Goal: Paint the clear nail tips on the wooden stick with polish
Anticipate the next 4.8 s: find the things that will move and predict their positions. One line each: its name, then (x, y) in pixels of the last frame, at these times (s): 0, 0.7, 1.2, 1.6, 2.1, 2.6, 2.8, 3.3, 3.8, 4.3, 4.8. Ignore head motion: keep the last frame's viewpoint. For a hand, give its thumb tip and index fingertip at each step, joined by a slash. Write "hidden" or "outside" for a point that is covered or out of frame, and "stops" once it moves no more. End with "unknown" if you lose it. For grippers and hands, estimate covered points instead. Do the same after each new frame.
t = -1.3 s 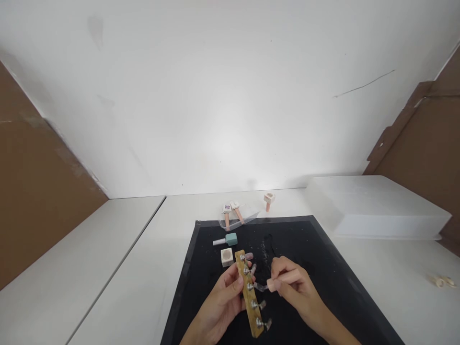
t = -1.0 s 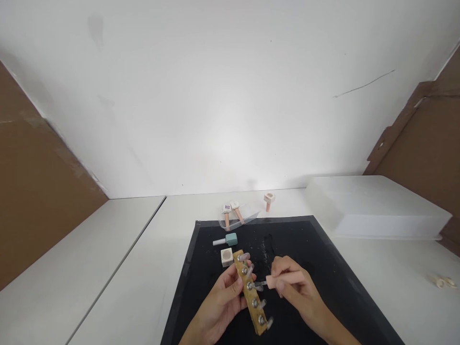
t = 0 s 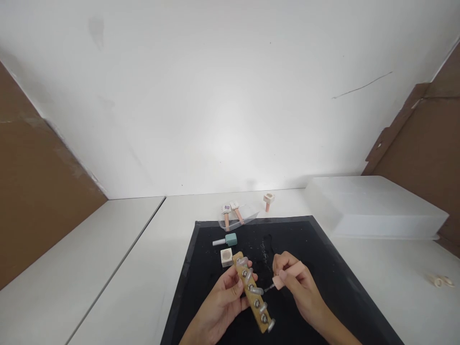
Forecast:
pink-handled nail polish brush: (285, 276) (282, 274) (283, 273) (281, 276) (279, 276) (279, 270) (275, 271) (274, 274) (273, 274) (273, 274) (278, 272)
left hand: (245, 280)/(250, 264) (244, 275)/(249, 261) (244, 275)/(249, 267) (245, 273)/(249, 266) (244, 273)/(248, 266) (243, 274)/(248, 265) (243, 273)/(249, 265) (242, 271)/(248, 264) stops
right hand: (278, 270)/(280, 292) (278, 274)/(279, 289) (274, 273)/(278, 291) (269, 272)/(277, 293) (269, 273)/(271, 285) (274, 272)/(271, 268) (270, 275)/(267, 270) (269, 276)/(267, 281) (267, 274)/(262, 272) (268, 276)/(268, 278) (272, 273)/(271, 275)

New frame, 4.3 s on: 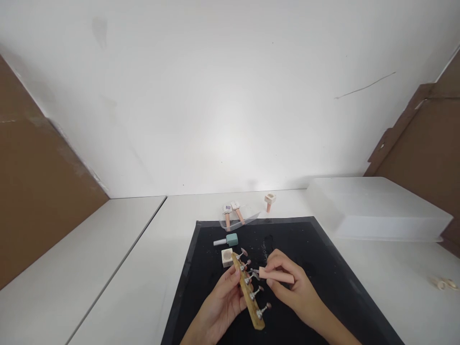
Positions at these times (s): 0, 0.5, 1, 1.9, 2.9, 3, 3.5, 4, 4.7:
wooden nail tip holder stick: (247, 289) (247, 288) (247, 287) (248, 288) (250, 291) (251, 292) (253, 291) (255, 289) (250, 281)
pink-handled nail polish brush: (274, 275) (278, 273) (279, 276) (277, 275) (288, 277) (288, 277) (290, 277) (289, 276) (284, 276)
left hand: (241, 269)/(248, 264) (240, 269)/(246, 263) (240, 269)/(245, 262) (241, 271)/(246, 265) (243, 275)/(248, 263) (243, 275)/(248, 262) (244, 276)/(248, 258) (247, 281)/(249, 262) (248, 285)/(245, 265)
right hand: (268, 277)/(268, 279) (272, 274)/(272, 275) (272, 275)/(273, 281) (270, 272)/(270, 277) (278, 274)/(283, 282) (279, 275)/(281, 281) (280, 273)/(286, 285) (276, 274)/(283, 284) (279, 276)/(276, 279)

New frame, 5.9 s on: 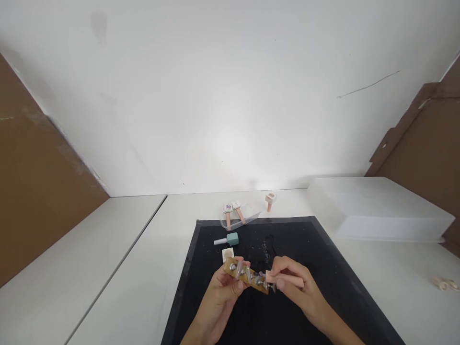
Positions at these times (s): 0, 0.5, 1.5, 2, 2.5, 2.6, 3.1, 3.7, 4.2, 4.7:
pink-handled nail polish brush: (282, 279) (280, 280) (281, 283) (291, 269) (288, 278) (288, 278) (288, 278) (286, 274) stops
left hand: (245, 281)/(241, 260) (245, 280)/(242, 259) (245, 280)/(243, 259) (249, 285)/(249, 268) (252, 286)/(252, 271) (252, 287)/(252, 271) (253, 289)/(251, 272) (253, 293)/(250, 274) (255, 296)/(252, 276) (256, 301)/(253, 280)
right hand: (276, 277)/(272, 281) (272, 278)/(271, 279) (274, 287)/(269, 291) (287, 268)/(279, 278) (281, 272)/(275, 288) (280, 271)/(276, 289) (280, 272)/(277, 290) (278, 266)/(278, 290) (279, 263)/(280, 289) (280, 263)/(281, 288)

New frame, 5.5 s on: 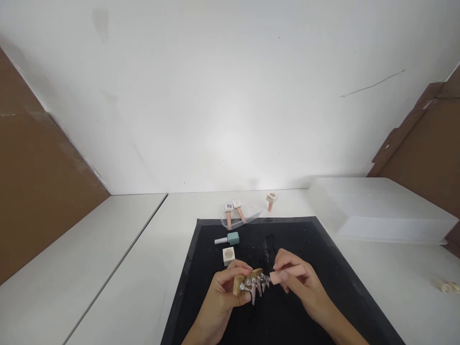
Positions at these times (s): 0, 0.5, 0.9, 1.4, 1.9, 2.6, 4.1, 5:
pink-handled nail polish brush: (285, 274) (278, 276) (277, 276) (277, 277) (277, 279) (279, 279) (286, 268) (290, 268)
left hand: (255, 297)/(249, 275) (251, 291)/(246, 271) (249, 286)/(245, 269) (249, 285)/(246, 269) (248, 287)/(245, 269) (249, 286)/(247, 269) (253, 294)/(249, 274) (253, 295)/(249, 274)
right hand: (280, 270)/(275, 274) (274, 276)/(270, 277) (273, 278)/(268, 274) (274, 280)/(270, 280) (273, 277)/(268, 277) (277, 282)/(271, 284) (280, 270)/(279, 277) (284, 266)/(283, 280)

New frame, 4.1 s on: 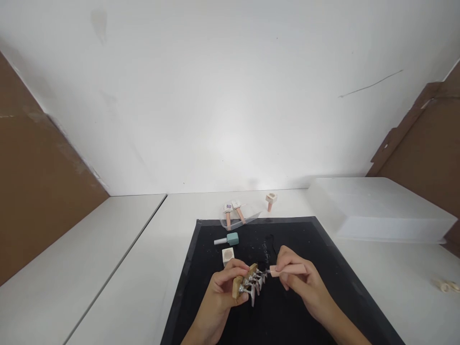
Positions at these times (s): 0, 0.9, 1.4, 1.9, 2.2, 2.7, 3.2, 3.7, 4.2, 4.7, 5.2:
wooden nail tip holder stick: (247, 280) (246, 281) (246, 282) (254, 295) (257, 299) (256, 302) (255, 300) (254, 300) stops
pink-handled nail polish brush: (285, 269) (289, 269) (288, 263) (289, 269) (283, 273) (289, 277) (284, 277) (284, 274) (287, 281) (285, 278) (285, 276)
left hand: (252, 296)/(248, 275) (252, 297)/(248, 276) (252, 296)/(246, 275) (247, 280)/(249, 261) (250, 281)/(254, 263) (250, 280)/(257, 268) (250, 276)/(257, 266) (249, 276)/(256, 265) (251, 277)/(256, 269) (250, 277)/(255, 271) (247, 274)/(253, 264)
right hand: (279, 271)/(278, 278) (283, 267)/(282, 281) (283, 260)/(281, 273) (289, 261)/(281, 270) (282, 272)/(277, 282) (282, 264)/(283, 280) (280, 272)/(278, 291) (283, 272)/(276, 282) (280, 272)/(284, 300) (276, 273)/(278, 295) (281, 273)/(277, 285)

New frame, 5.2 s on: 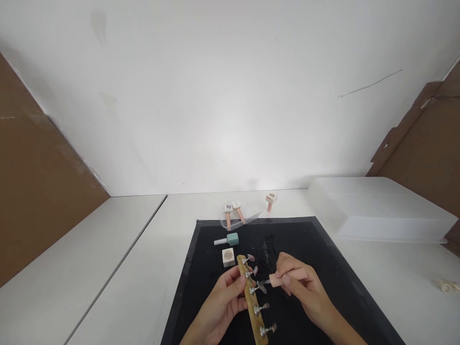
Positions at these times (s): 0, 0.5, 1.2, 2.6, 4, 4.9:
pink-handled nail polish brush: (285, 277) (290, 278) (289, 280) (284, 280) (288, 280) (286, 287)
left hand: (247, 275)/(252, 265) (247, 277)/(252, 265) (251, 281)/(256, 269) (254, 283)/(259, 273) stops
right hand: (281, 274)/(277, 287) (283, 273)/(284, 298) (282, 272)/(279, 292) (279, 273)/(278, 286) (280, 270)/(283, 288) (274, 277)/(282, 299)

